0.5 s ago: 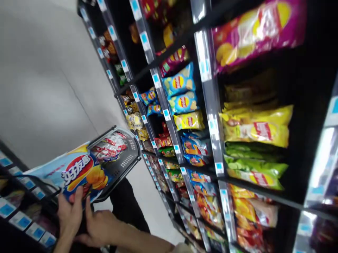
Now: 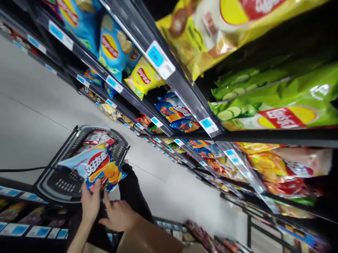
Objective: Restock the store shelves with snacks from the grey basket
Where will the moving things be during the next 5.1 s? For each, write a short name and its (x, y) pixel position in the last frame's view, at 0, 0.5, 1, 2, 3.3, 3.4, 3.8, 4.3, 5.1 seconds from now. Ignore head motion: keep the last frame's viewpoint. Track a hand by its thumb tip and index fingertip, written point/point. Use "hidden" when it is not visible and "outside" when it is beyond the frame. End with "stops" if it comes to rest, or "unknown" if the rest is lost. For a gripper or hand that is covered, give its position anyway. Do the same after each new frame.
blue ridged potato chip bag: (98, 169) (109, 163) (119, 158) (122, 166) (114, 170) (114, 169) (122, 148) (123, 158) (123, 161)
yellow Lay's chip bag: (144, 77) (144, 77) (144, 77) (144, 77) (137, 64) stops
right hand: (96, 226)/(104, 191) (119, 197)/(121, 176) (152, 134)/(159, 124) (147, 135)/(158, 126) (132, 73)/(147, 71) (134, 80)/(148, 75) (163, 125)/(173, 120) (170, 117)/(185, 114) (181, 106)/(180, 104)

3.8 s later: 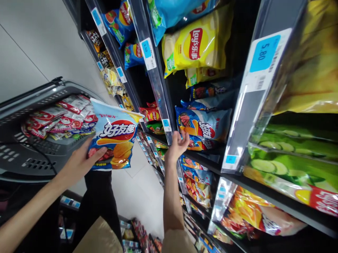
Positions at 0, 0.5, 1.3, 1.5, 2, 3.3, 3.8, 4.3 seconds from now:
blue ridged potato chip bag: (115, 137) (108, 149) (107, 152) (108, 153) (122, 149) (201, 103) (189, 101) (189, 101)
blue ridged potato chip bag: (201, 125) (200, 129) (201, 117) (201, 118) (199, 121) (198, 132) (198, 131) (192, 132)
yellow Lay's chip bag: (196, 44) (196, 44) (196, 44) (196, 44) (196, 44) (196, 44) (195, 52) (193, 59)
left hand: (105, 147)/(101, 136) (98, 158)/(98, 149) (98, 162)/(96, 152) (101, 163)/(99, 151) (112, 159)/(111, 147) (199, 101)/(202, 93) unknown
right hand: (177, 133)/(186, 131) (186, 127)/(199, 131) (206, 123)/(201, 119) (210, 124)/(204, 116) (206, 127)/(204, 126) (196, 132)/(198, 134) (197, 132)/(201, 135) (192, 143)/(203, 144)

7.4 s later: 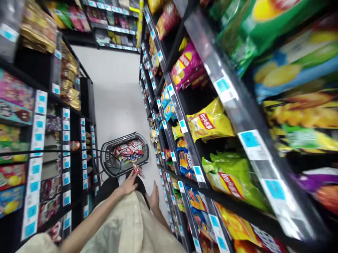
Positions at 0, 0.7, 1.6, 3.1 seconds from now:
small red and white candy packet: (137, 170) (82, 249) (72, 206) (65, 210)
left hand: (135, 186)/(137, 172) outside/(73, 250) (74, 222)/(82, 210) outside

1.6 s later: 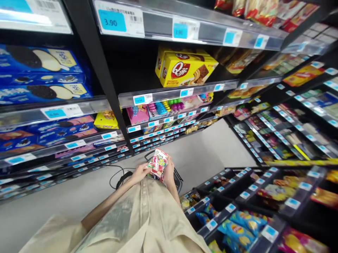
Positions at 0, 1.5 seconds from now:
small red and white candy packet: (158, 164) (142, 151)
left hand: (153, 168)/(153, 168) (131, 144)/(125, 135)
right hand: (168, 156)/(163, 157) (138, 154)/(144, 150)

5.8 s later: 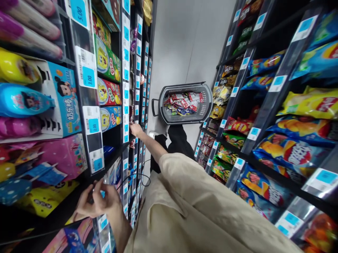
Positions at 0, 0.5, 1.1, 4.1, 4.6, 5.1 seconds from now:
small red and white candy packet: hidden hidden hidden (190, 109) (186, 142) (185, 208)
right hand: (131, 128)/(129, 127) (170, 143)/(172, 141) (187, 140)/(184, 141) (194, 113)/(195, 115) (189, 145)/(191, 141) (184, 215)/(181, 202)

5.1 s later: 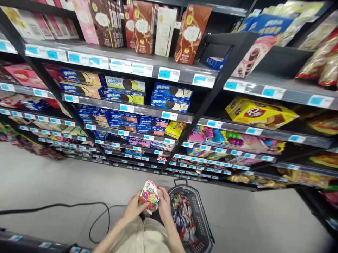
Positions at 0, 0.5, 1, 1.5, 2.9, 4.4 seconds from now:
small red and white candy packet: (150, 195) (173, 197) (183, 187) (185, 184) (189, 179) (187, 182)
left hand: (148, 204)/(146, 194) (168, 209)/(167, 199) (179, 193)/(173, 194) (180, 186)/(178, 189) (190, 192)/(190, 194) (188, 184)/(187, 185)
right hand: (158, 191)/(157, 191) (178, 192)/(175, 193) (193, 182)/(184, 182) (194, 180)/(187, 180) (194, 176)/(186, 174) (185, 188)/(192, 180)

